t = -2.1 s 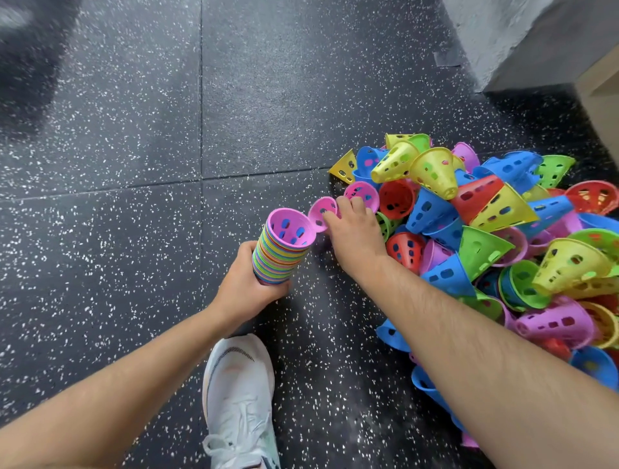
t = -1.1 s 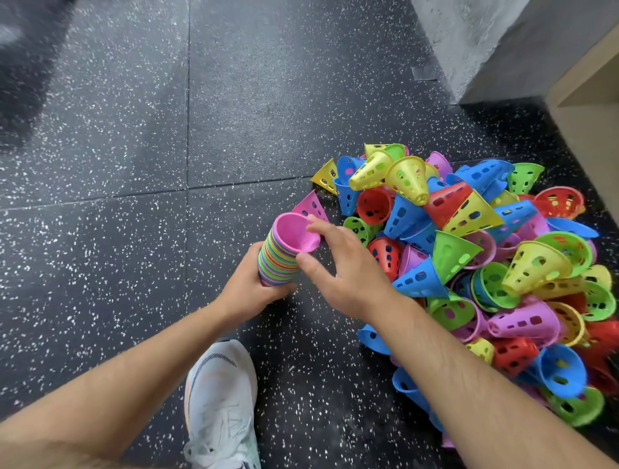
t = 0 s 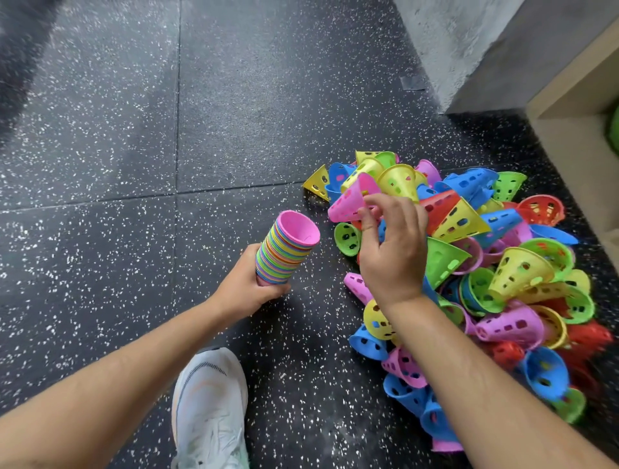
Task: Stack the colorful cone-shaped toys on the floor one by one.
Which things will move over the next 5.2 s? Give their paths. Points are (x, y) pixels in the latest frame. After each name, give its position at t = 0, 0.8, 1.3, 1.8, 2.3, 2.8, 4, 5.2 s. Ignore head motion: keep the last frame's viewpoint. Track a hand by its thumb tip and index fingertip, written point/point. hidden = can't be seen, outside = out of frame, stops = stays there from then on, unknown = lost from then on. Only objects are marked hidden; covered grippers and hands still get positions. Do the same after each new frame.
pink cone: (353, 200) (308, 234) (314, 237) (305, 229) (307, 229) hidden hidden hidden
yellow cone: (364, 172) (364, 172) (364, 172) (355, 179) (345, 192) (314, 230) (316, 232) hidden
yellow cone: (399, 183) (399, 183) (399, 183) (399, 183) (399, 183) (399, 183) (379, 196) (294, 225)
blue cone: (396, 223) (396, 223) (396, 223) (396, 223) (396, 223) (396, 223) (396, 223) (303, 263)
right hand: (369, 209)/(371, 202) (323, 246)/(318, 245) (338, 187)/(367, 155) (359, 193)/(361, 180) (359, 195)/(357, 189) (333, 233)/(331, 216) (359, 192)/(375, 180) (300, 267)/(298, 246)

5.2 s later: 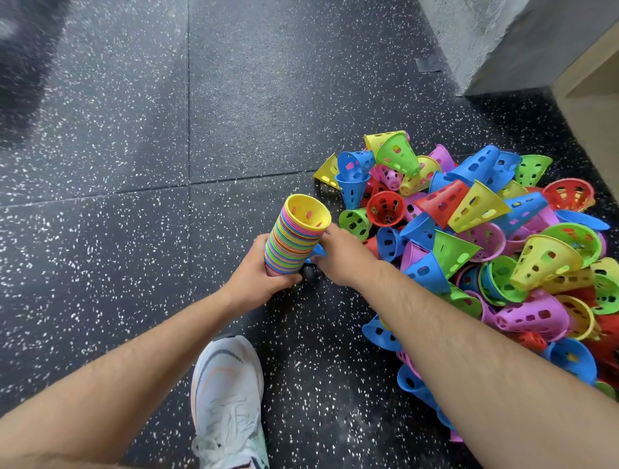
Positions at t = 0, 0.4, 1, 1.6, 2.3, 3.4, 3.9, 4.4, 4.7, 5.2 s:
stack of colorful cones: (293, 238) (289, 233) (305, 242) (315, 252) (326, 268) (324, 264) (321, 262) (320, 260) (324, 269) (324, 269)
yellow cone: (308, 213) (300, 207) (325, 222) hidden hidden hidden hidden hidden hidden hidden
blue cone: (316, 252) (325, 248) (344, 203) (342, 238) (357, 262) hidden hidden hidden hidden hidden
blue cone: (427, 276) (427, 276) (427, 276) (432, 276) (438, 276) (367, 266) (361, 261) hidden hidden hidden
green cone: (452, 253) (452, 253) (452, 253) (452, 253) (452, 253) (454, 273) (408, 235) (350, 250) (358, 264) (358, 265)
left hand: (295, 279)/(280, 244) (296, 277)/(277, 244) (305, 283)/(293, 246) (305, 291)/(300, 253) (306, 300)/(305, 257) (308, 300)/(304, 258) (307, 299)/(303, 256) (303, 297)/(302, 254) (306, 304)/(305, 259) (304, 303)/(304, 258)
right hand: (313, 257)/(310, 235) (324, 251)/(333, 244) (353, 210)/(352, 207) (389, 252)/(402, 237) (429, 264)/(429, 258) (439, 271)/(473, 249) (427, 235)/(424, 231) (367, 265)/(368, 242) (385, 304)/(394, 270) (381, 313)/(390, 279)

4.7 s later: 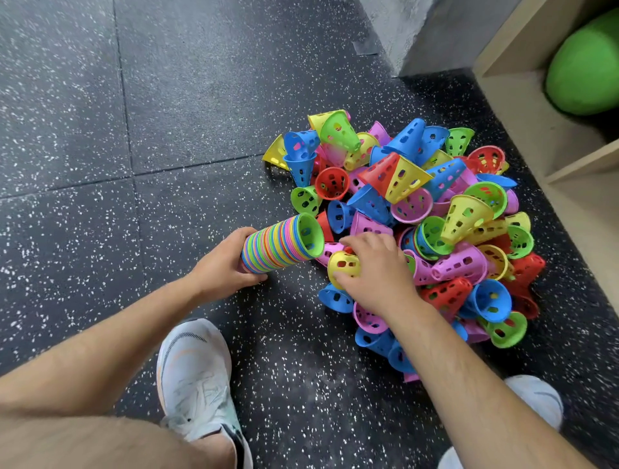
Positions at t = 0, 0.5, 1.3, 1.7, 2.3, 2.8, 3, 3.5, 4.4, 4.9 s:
stack of colorful cones: (280, 245) (280, 245) (276, 243) (279, 243) (280, 244) (279, 243) (279, 243) (277, 240) (259, 213) (263, 216)
yellow cone: (343, 269) (343, 270) (322, 217) (309, 232) (312, 235) (311, 234) (309, 234) hidden hidden hidden
blue cone: (336, 298) (336, 298) (336, 298) (336, 298) (333, 283) (363, 232) (344, 224) (307, 225) (276, 179) (282, 186)
blue cone: (301, 144) (301, 144) (301, 144) (301, 144) (301, 144) (301, 144) (301, 144) (301, 144) (297, 148) (316, 145)
left hand: (265, 279)/(260, 237) (263, 279)/(260, 237) (263, 277)/(260, 235) (264, 277)/(260, 236) (263, 278)/(261, 237) (263, 278)/(260, 236) (263, 278)/(260, 237) (265, 276)/(259, 236) (260, 255)/(243, 222) (261, 257)/(246, 223)
right hand: (336, 268)/(342, 237) (335, 278)/(341, 246) (311, 225)/(336, 199) (338, 262)/(333, 254) (334, 292)/(336, 274) (355, 229)/(381, 221) (344, 223)/(367, 205) (295, 246)/(310, 213) (295, 158)/(307, 142) (306, 141)/(332, 129)

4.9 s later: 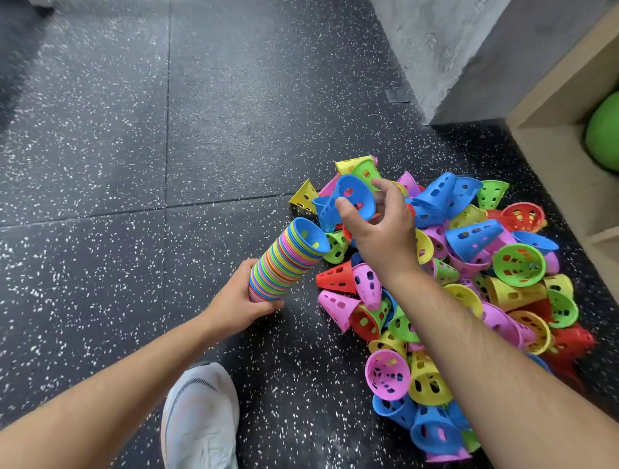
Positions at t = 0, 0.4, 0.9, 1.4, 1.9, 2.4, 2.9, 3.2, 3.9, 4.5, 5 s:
stack of colorful cones: (286, 261) (286, 264) (280, 258) (272, 252) (281, 255) (280, 254) (284, 254) (283, 253) (282, 248) (285, 260) (283, 257)
blue cone: (348, 201) (310, 239) (301, 232) (289, 221) (303, 226) hidden hidden hidden hidden hidden hidden
blue cone: (322, 206) (322, 206) (321, 203) hidden hidden hidden (305, 274) stops
yellow cone: (304, 196) (304, 196) (304, 196) (294, 204) (313, 185) (299, 223) (307, 225) (306, 224) (309, 214) (310, 232) (300, 227)
yellow cone: (348, 166) (348, 166) (348, 166) (348, 166) (348, 166) (348, 166) (348, 166) (340, 174) (329, 202) (346, 185) (320, 214)
right hand: (340, 199)/(366, 185) (301, 240)/(313, 225) (317, 202)/(313, 184) (304, 205)/(302, 201) (338, 187)/(334, 184) (316, 226)/(307, 227) (330, 186)/(343, 151) (335, 193)/(342, 167) (320, 227)/(325, 193) (329, 202)/(350, 173) (304, 218)/(316, 203)

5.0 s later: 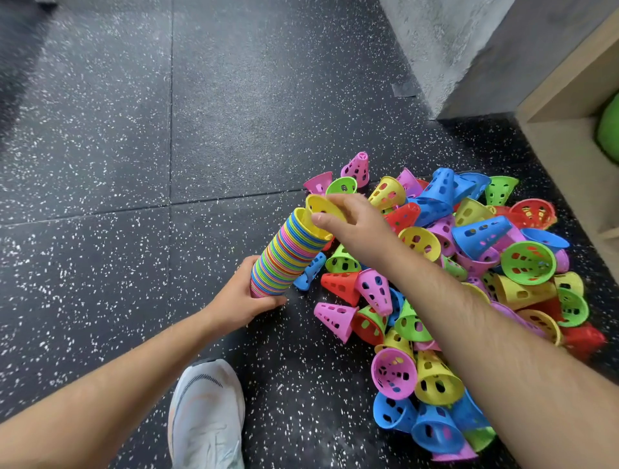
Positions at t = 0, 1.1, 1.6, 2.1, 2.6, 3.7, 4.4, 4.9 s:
stack of colorful cones: (288, 254) (290, 228) (280, 237) (282, 270) (266, 273) (251, 289) stops
blue cone: (310, 272) (310, 272) (310, 272) (310, 272) (310, 272) (308, 204) (273, 246) (273, 247)
yellow cone: (325, 212) (312, 191) (296, 202) (308, 239) hidden hidden hidden hidden
pink cone: (356, 170) (352, 161) (316, 172) (323, 207) (290, 241) (267, 261) hidden hidden
left hand: (281, 302)/(271, 264) (287, 270)/(276, 239) (279, 287)/(266, 253) (281, 325)/(266, 287) (272, 327)/(252, 289) (257, 340)/(236, 302) stops
right hand: (309, 215)/(321, 200) (362, 168)/(366, 154) (315, 198)/(308, 146) (309, 215)/(334, 194) (317, 236)/(316, 254) (332, 223)/(327, 215) (302, 265)/(280, 249) (315, 257)/(304, 239)

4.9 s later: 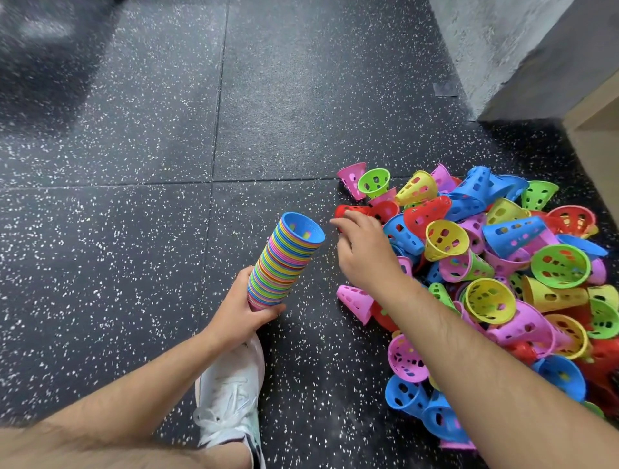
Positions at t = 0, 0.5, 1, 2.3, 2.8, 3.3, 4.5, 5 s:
stack of colorful cones: (282, 262) (282, 261) (281, 262) (293, 244) (298, 232) (293, 232) (300, 242) (301, 240)
red cone: (348, 212) (347, 221) (348, 211) (314, 209) (319, 200) (311, 198) hidden hidden
pink cone: (351, 180) (351, 180) (351, 180) (351, 180) (345, 180) (344, 148) (324, 211) (326, 209)
left hand: (282, 308)/(267, 273) (282, 308)/(266, 273) (283, 309)/(266, 274) (293, 290)/(277, 259) (298, 276)/(283, 246) (294, 278)/(279, 245) (294, 288)/(281, 255) (295, 286)/(282, 252)
right hand: (344, 238)/(335, 221) (350, 234)/(353, 219) (343, 233)/(359, 207) (353, 194)/(348, 178) (357, 173)/(353, 163) (358, 148)/(357, 149) (364, 189)/(354, 172) (376, 180)/(368, 174)

